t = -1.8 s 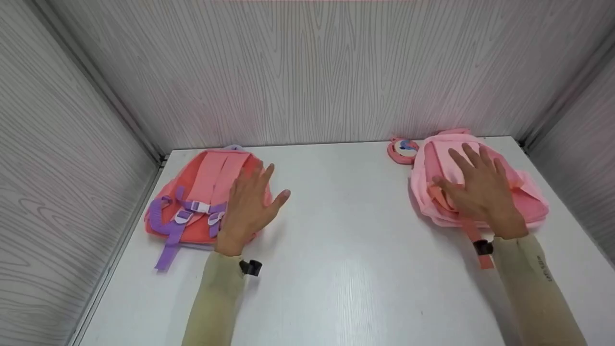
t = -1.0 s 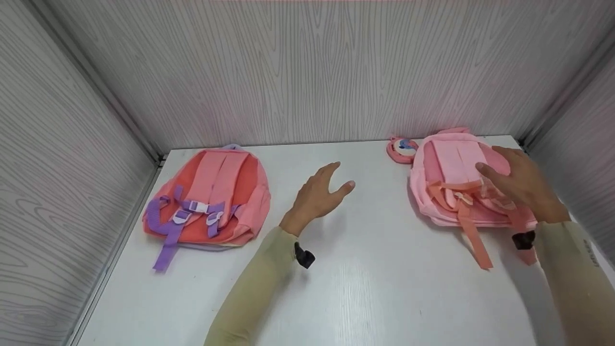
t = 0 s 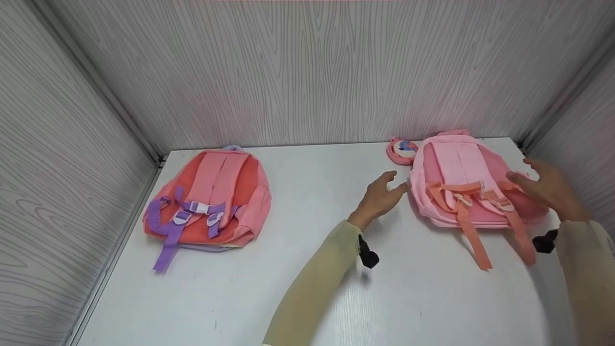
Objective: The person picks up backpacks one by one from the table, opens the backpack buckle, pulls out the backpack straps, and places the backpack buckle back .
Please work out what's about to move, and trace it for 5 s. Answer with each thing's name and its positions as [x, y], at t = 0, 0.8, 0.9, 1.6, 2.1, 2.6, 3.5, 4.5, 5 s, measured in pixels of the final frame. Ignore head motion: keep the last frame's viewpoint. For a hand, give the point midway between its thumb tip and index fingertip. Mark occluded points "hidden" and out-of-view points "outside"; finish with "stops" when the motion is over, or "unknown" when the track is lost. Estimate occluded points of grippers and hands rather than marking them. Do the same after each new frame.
light pink backpack with orange straps: [471, 182] [470, 182] [470, 182] [468, 185] [462, 189] [453, 195] [427, 209] [392, 230] [374, 237]
left hand: [398, 172] [418, 183] [418, 186] [416, 190] [412, 196] [403, 203] [374, 219] [335, 241] [316, 248]

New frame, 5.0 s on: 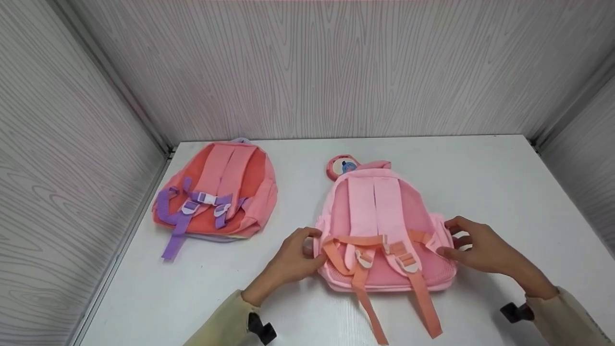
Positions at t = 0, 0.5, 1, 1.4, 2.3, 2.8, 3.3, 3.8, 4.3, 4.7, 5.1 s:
light pink backpack with orange straps: [380, 232] [366, 238] stops
left hand: [321, 242] [306, 250] [302, 251] [309, 239] [357, 243] [366, 243] [361, 244] [357, 245] stops
right hand: [435, 236] [422, 242] [423, 239] [408, 236] [373, 248] [368, 250] stops

